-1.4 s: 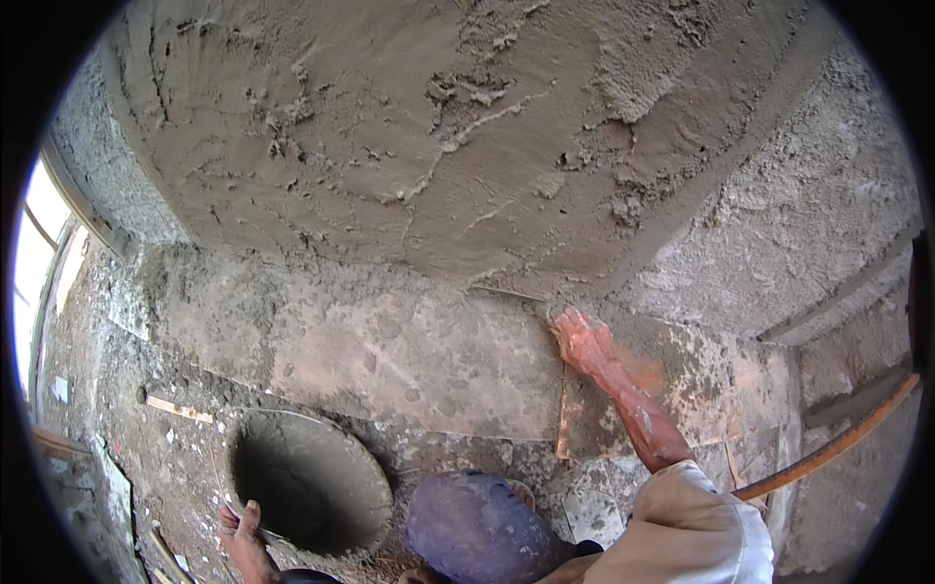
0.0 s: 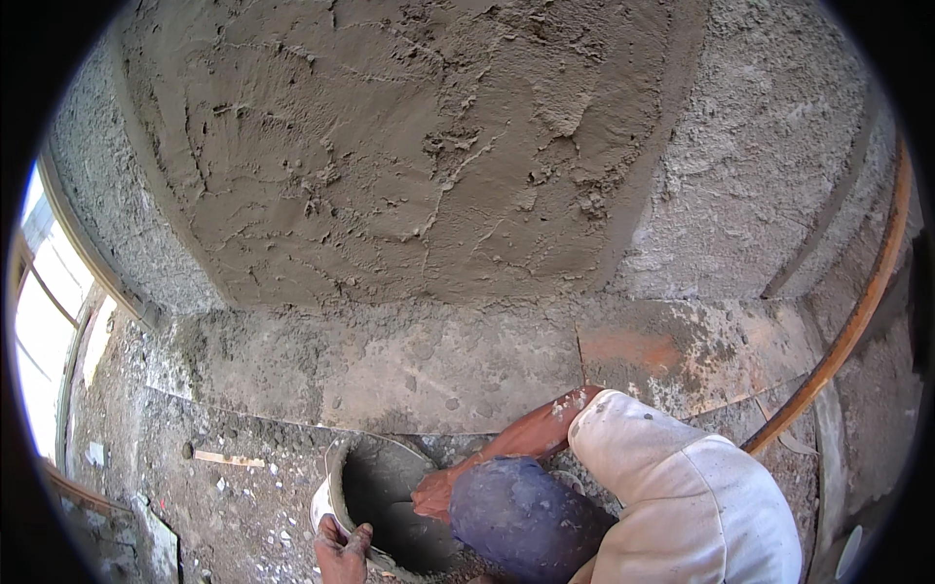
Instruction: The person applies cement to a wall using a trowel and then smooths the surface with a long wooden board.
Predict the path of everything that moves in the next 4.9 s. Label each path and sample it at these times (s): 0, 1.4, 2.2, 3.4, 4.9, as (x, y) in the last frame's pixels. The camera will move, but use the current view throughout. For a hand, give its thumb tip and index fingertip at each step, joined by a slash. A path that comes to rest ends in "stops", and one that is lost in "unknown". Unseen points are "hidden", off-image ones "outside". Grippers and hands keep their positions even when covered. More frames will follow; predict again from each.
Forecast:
metal trowel with wooden handle: (400, 502) (449, 223) (475, 16) (431, 276) (566, 481)
grey cement bucket: (387, 504) (360, 509) (359, 517) hidden (410, 507)
left hand: (369, 530)/(360, 519) (313, 528)/(306, 526) (316, 544)/(308, 537) (315, 539)/(313, 544) (368, 529)/(353, 526)
right hand: (430, 519)/(429, 509) (516, 252)/(509, 232) (516, 52)/(527, 40) (463, 303)/(480, 291) (595, 507)/(602, 501)

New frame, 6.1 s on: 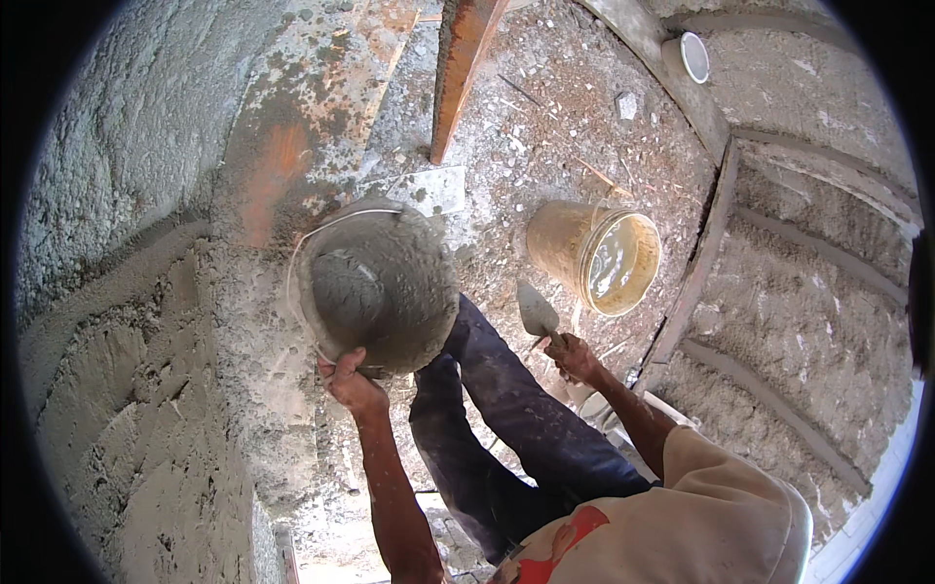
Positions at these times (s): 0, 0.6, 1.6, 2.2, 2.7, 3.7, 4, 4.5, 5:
metal trowel with wooden handle: (539, 314) (545, 293) hidden hidden hidden hidden hidden hidden outside
grey cement bucket: (374, 288) (436, 243) stops
long wooden board: (465, 51) (465, 51) (465, 51) hidden hidden hidden outside (266, 515) hidden
left hand: (357, 355)/(336, 333) (402, 277)/(394, 275) (332, 486)/(335, 471) (432, 510)/(437, 504) unknown
right hand: (549, 348)/(550, 351) (558, 335)/(557, 325) unknown

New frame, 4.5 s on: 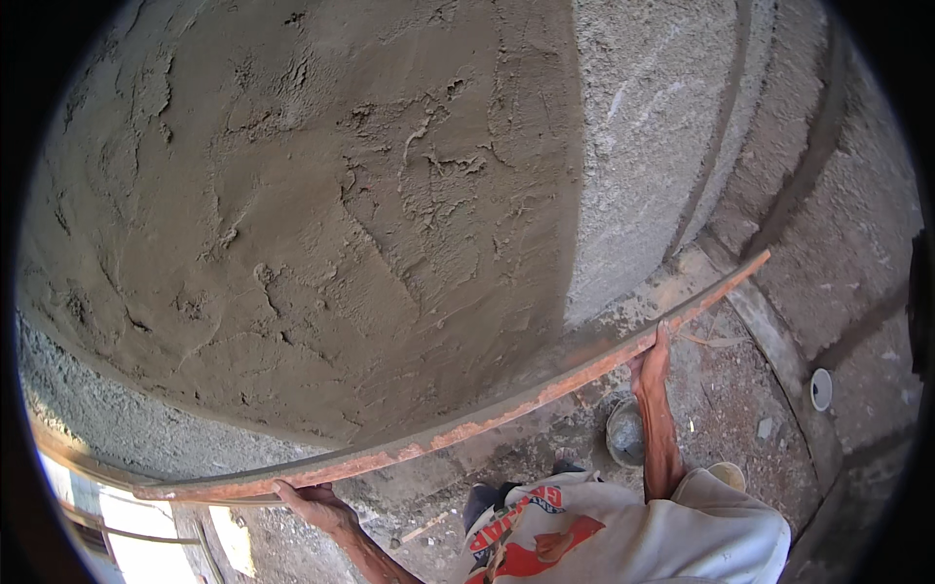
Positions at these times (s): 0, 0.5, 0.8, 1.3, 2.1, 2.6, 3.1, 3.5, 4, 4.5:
long wooden board: (489, 416) (423, 270) (399, 259) (428, 185) (413, 177) (298, 319) (282, 292) (236, 179) (347, 132) (329, 49)
left hand: (273, 486)/(276, 464) (225, 418)/(247, 409) (214, 411)/(235, 405) (223, 373)/(240, 365) (228, 378)/(244, 362) (235, 413)/(240, 416) (223, 392)/(192, 406) (187, 303)/(143, 325) (212, 384)/(191, 381) (208, 388)/(190, 389)
right hand: (662, 324)/(644, 318) (520, 190)/(552, 202) (476, 190)/(523, 200) (544, 83)/(560, 96) (538, 56)/(574, 71) (467, 128)/(503, 131) (520, 49)/(538, 76) outside/(616, 20) outside outside

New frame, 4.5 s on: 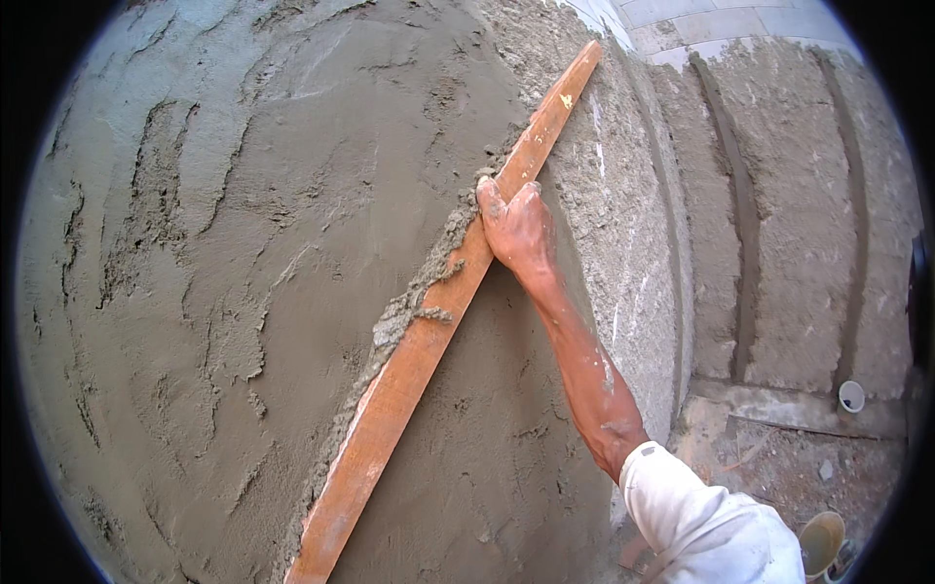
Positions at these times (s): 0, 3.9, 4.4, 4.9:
long wooden board: (424, 343) (134, 499) (284, 549) (114, 402)
left hand: outside (152, 550)/(120, 540) outside unknown

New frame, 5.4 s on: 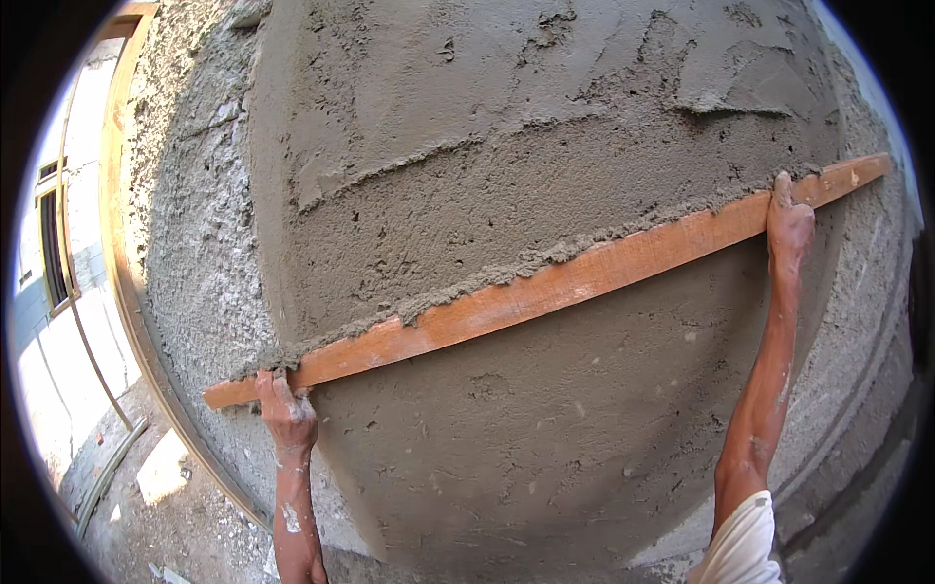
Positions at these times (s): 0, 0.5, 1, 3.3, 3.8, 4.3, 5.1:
long wooden board: (555, 288) (574, 50) (607, 368) (649, 514) (690, 339) (671, 364) (667, 396)
left hand: (299, 382)/(286, 364) (316, 164)/(302, 123) (317, 400)/(304, 383) (808, 498)/(803, 436) (812, 482)/(782, 450) (869, 415)/(825, 371) (716, 539)/(750, 433)
right hand: (786, 165)/(795, 203) (829, 67)/(831, 87) (813, 294)/(803, 322) outside outside/(717, 579) outside outside/(682, 566)

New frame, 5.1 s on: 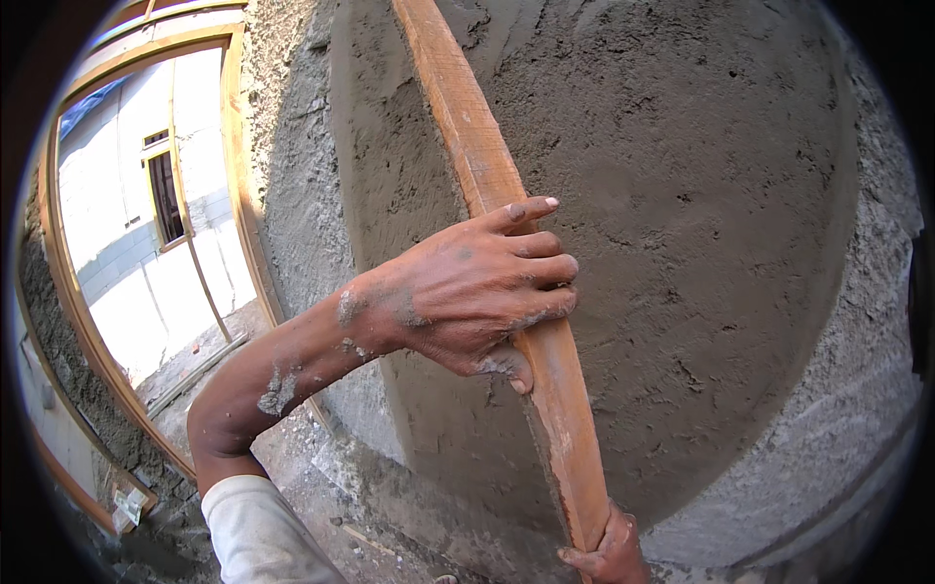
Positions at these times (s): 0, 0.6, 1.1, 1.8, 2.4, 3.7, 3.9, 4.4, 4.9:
long wooden board: (523, 270) (520, 292) (571, 295) (568, 112) (591, 225) (629, 143) (626, 193) (687, 74) outside
left hand: (515, 394)/(559, 297) (533, 331)/(531, 263) (574, 316)/(568, 269) (448, 94)/(446, 55) (557, 223)/(566, 179) (565, 116)/(575, 73) (603, 189)/(621, 150) (596, 31)/outside outside
right hand: (559, 552)/(585, 504) (675, 469)/(695, 437) (739, 408)/(739, 385) (698, 197)/(682, 160) (749, 363)/(750, 339) (757, 313)/(763, 280) (756, 373)/(763, 347) (803, 238)/(808, 203) (757, 53)/(754, 25)

